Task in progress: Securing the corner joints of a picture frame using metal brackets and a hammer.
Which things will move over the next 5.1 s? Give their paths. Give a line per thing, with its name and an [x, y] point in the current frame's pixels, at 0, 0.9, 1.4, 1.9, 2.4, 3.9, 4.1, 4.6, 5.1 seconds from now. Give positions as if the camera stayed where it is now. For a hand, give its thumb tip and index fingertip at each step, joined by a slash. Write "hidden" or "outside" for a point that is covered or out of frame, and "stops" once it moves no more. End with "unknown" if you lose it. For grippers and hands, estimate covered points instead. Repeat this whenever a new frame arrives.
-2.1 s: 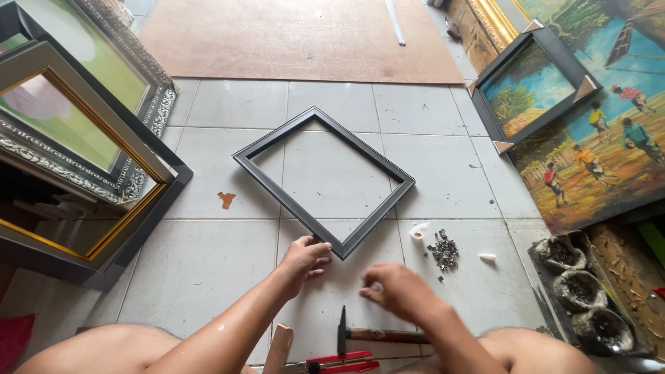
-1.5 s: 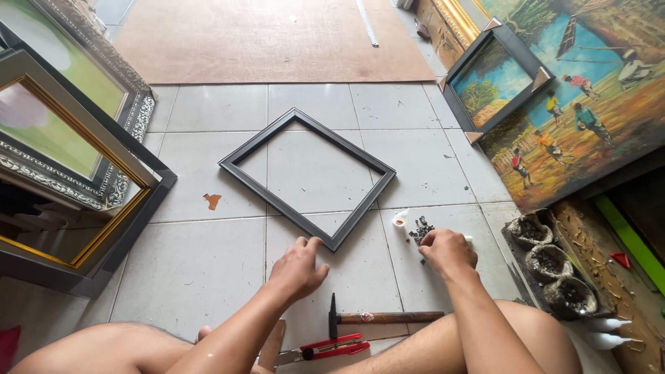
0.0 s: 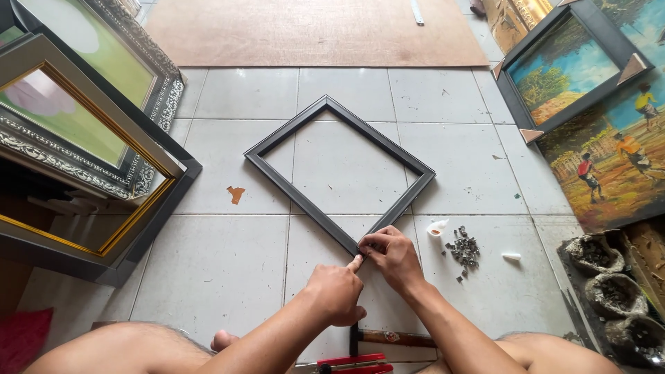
hammer with wooden handle: [389, 337] [378, 345] [409, 260] [404, 273] [403, 281] [404, 279] [407, 280] [403, 276] [407, 285]
right hand: [363, 248]/[359, 247] [381, 344]/[378, 335] [393, 255]/[391, 236] [379, 253]/[371, 229] [374, 258]/[365, 239] [376, 254]/[368, 232] [379, 256]/[372, 237] [381, 250]/[375, 232] [381, 259]/[376, 243]

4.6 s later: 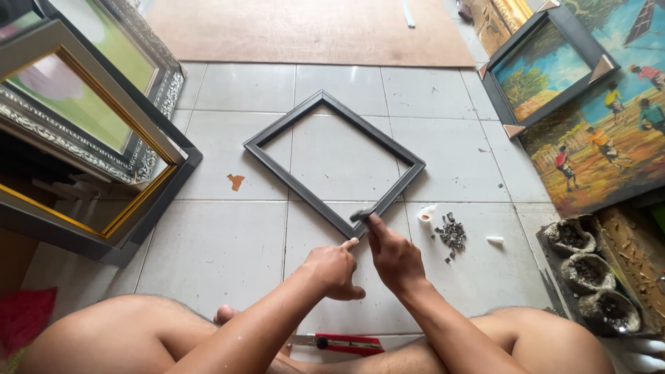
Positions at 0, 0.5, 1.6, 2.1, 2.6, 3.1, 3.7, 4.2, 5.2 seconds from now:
hammer with wooden handle: [393, 249] [396, 259] [397, 287] [397, 287] [397, 287] [397, 287] [397, 287] [417, 267] [392, 266]
small metal corner bracket: hidden hidden hidden [410, 239] [354, 233] [354, 236] [352, 236] [352, 236] hidden
left hand: [358, 291]/[346, 280] [357, 291]/[344, 280] [351, 280]/[353, 267] [352, 281]/[353, 268] [352, 286]/[354, 271] [353, 284]/[353, 275] [350, 281]/[355, 270] [343, 288]/[349, 274] [351, 312]/[332, 287]
right hand: [372, 231]/[367, 215] [372, 240]/[368, 227] [442, 238]/[438, 232] [410, 244]/[412, 242] [359, 231]/[352, 227] [361, 235]/[352, 215] [376, 263]/[385, 252] [391, 255]/[396, 259] [364, 244]/[365, 241]

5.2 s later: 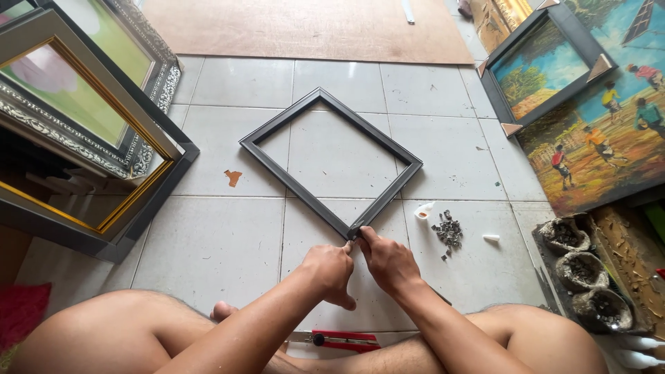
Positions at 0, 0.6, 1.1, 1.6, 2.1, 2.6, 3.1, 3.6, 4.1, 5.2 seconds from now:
dark grey picture frame: [331, 161] [331, 161] [331, 161] [331, 161] [331, 161] [331, 161] [331, 161] [331, 161] [331, 161] [323, 150]
hammer with wooden handle: [391, 263] [394, 250] [389, 261] [390, 254] [393, 259] [390, 253] [392, 256] [407, 268] [394, 284] [386, 293]
left hand: [349, 308]/[330, 283] [348, 315]/[330, 285] [347, 314]/[332, 284] [349, 314]/[332, 287] [347, 312]/[332, 284] [348, 313]/[333, 286] [349, 315]/[331, 286] [346, 289]/[342, 280] [336, 256]/[333, 257] [312, 223]/[315, 220]
right hand: [362, 241]/[364, 237] [369, 228]/[373, 221] [361, 240]/[364, 239] [363, 232]/[370, 230] [359, 238]/[367, 237] [363, 234]/[370, 231] [361, 235]/[368, 233] [368, 262]/[382, 266] [373, 287]/[374, 277] [386, 206]/[367, 215]

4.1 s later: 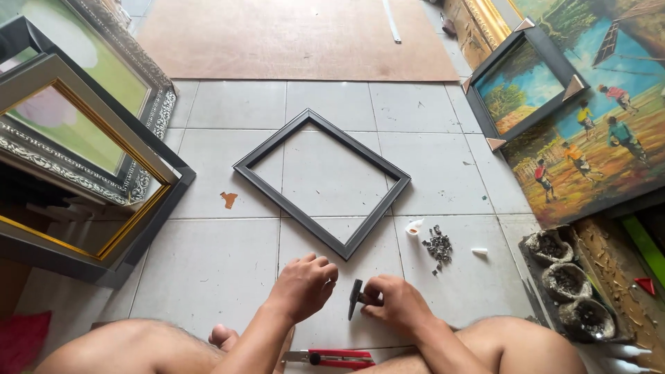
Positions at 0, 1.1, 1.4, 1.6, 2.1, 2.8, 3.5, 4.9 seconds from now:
dark grey picture frame: [322, 181] [316, 175] [318, 186] [330, 178] [336, 176] [330, 186] stops
small metal corner bracket: hidden hidden hidden hidden hidden hidden [442, 273] [347, 247]
left hand: [330, 281]/[328, 282] [307, 248]/[309, 245] [259, 240]/[278, 235] [260, 214]/[277, 187] [322, 218]/[325, 225] [314, 240]/[318, 243] [341, 272]/[331, 267] [344, 299]/[335, 295]
right hand: [368, 311]/[369, 301] [378, 230]/[360, 238] [396, 224]/[378, 234] [375, 229]/[369, 243] [354, 247]/[345, 258] [407, 260]/[417, 272] [444, 272]/[444, 274] [352, 249]/[345, 239]

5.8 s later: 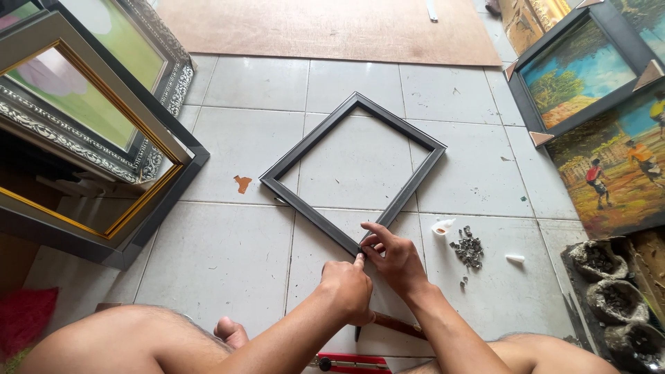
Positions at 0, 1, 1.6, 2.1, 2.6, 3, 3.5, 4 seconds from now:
hammer with wooden handle: [391, 323] [415, 275] [408, 278] [406, 277] [405, 285] [403, 280] stops
left hand: [370, 318]/[349, 301] [357, 305]/[356, 284] [364, 324]/[349, 299] [365, 329]/[349, 300] [365, 332]/[350, 296] [365, 333]/[348, 299] [365, 331]/[349, 296] [365, 338]/[348, 299]
right hand: [367, 251]/[363, 223] [398, 270]/[403, 256] [385, 252]/[380, 233] [381, 251]/[379, 233] [376, 258]/[370, 241] [378, 255]/[372, 237] [378, 255]/[374, 239] [383, 257]/[380, 238]

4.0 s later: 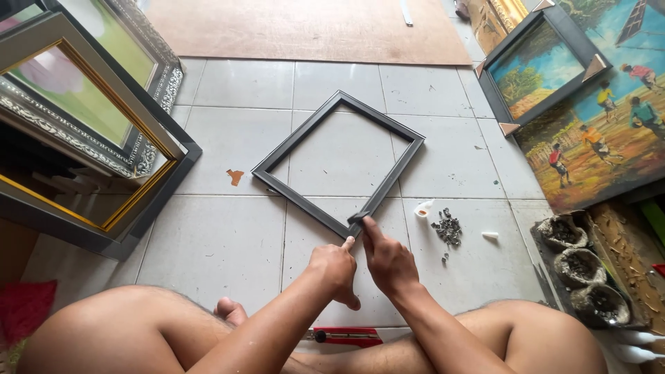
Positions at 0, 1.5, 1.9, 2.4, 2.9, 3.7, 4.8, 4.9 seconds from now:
hammer with wooden handle: [389, 255] [412, 271] stops
small metal corner bracket: hidden hidden hidden [450, 238] [422, 214] [353, 229] stops
left hand: [353, 311]/[337, 279] [346, 258]/[352, 258] [346, 262]/[351, 259] [346, 263]/[349, 258] [350, 273]/[348, 264] [350, 281]/[351, 266] [349, 279]/[347, 272] [349, 279]/[348, 272]
right hand: [367, 235]/[363, 219] [450, 251]/[449, 244] [453, 245]/[450, 243] [454, 241]/[452, 240] [425, 220]/[425, 214] [359, 225]/[346, 220] [354, 232]/[348, 213] [355, 232]/[348, 214]

